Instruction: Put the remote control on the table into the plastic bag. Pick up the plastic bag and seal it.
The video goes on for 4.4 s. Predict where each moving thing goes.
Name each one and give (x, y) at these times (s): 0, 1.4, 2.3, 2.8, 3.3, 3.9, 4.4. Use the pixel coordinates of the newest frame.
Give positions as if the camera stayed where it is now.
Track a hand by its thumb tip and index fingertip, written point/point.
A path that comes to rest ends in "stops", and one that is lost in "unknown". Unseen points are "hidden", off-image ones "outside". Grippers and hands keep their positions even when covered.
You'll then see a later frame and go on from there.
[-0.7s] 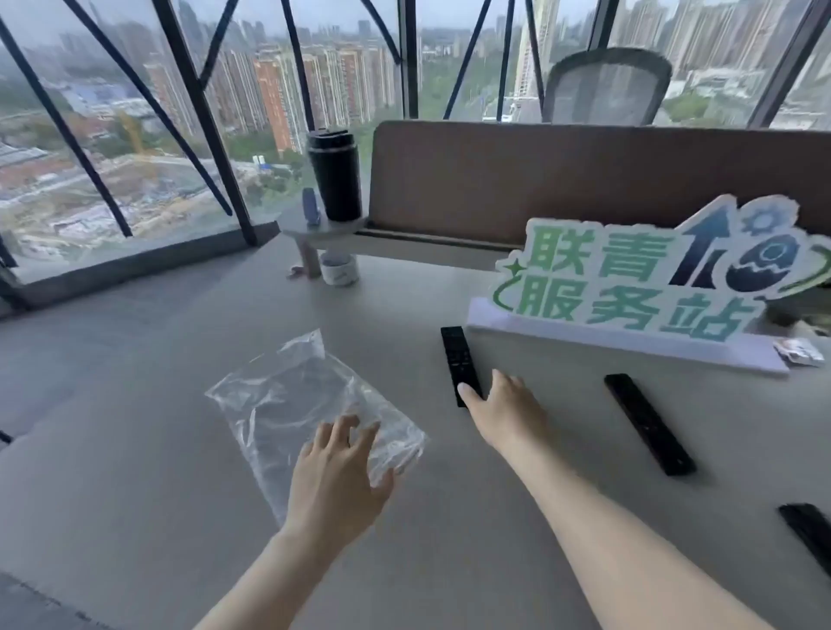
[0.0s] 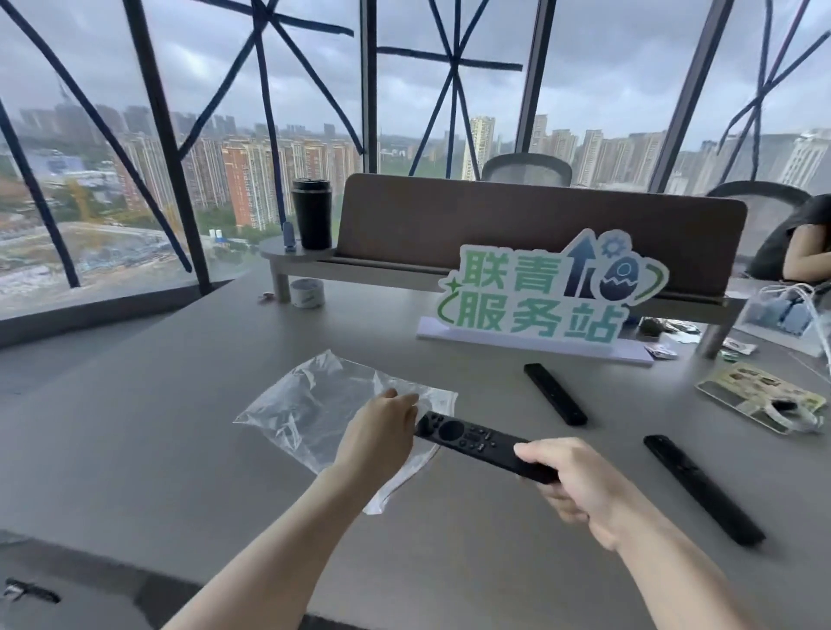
clear plastic zip bag: (340, 418) (434, 425) (451, 452) (446, 447) (446, 447) (516, 427) (583, 434)
black remote control: (484, 446) (494, 483) (494, 483) hidden hidden hidden hidden
black remote control: (554, 394) (589, 468) (520, 486) hidden hidden hidden hidden
black remote control: (702, 488) (702, 488) (673, 498) (500, 480) hidden hidden hidden
left hand: (408, 403)/(415, 406) (530, 388)/(543, 402) (507, 451)/(501, 472) (490, 440)/(496, 437) (415, 499)/(438, 464) (454, 296)/(459, 285) (459, 328)/(467, 333)
right hand: (517, 451)/(533, 476) (628, 486)/(656, 518) (693, 511)/(718, 535) (567, 485)/(560, 493) (547, 477)/(531, 467) (633, 295)/(614, 302) (704, 293)/(683, 312)

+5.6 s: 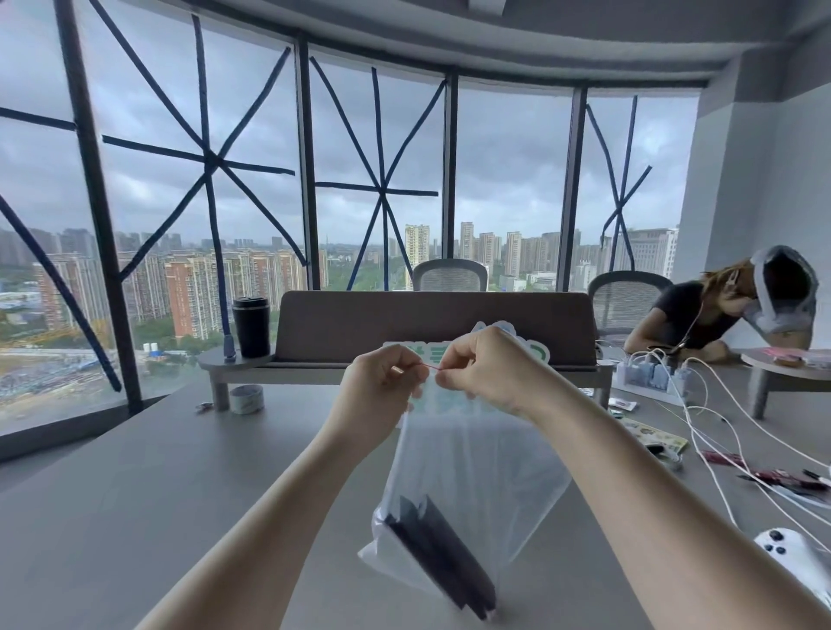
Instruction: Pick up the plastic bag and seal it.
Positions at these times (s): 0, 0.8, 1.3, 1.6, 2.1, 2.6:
clear plastic zip bag: (461, 481) (451, 484) (441, 486) (419, 476) (394, 479) (389, 482)
left hand: (419, 371)/(422, 380) (413, 371)/(416, 379) (402, 368)/(406, 378) (363, 362)/(373, 369) (328, 360)/(335, 368) (309, 368)/(316, 374)
right hand: (432, 377)/(439, 384) (426, 371)/(430, 378) (421, 370)/(430, 385) (456, 383)/(460, 398) (474, 396)/(486, 414) (454, 392)/(506, 414)

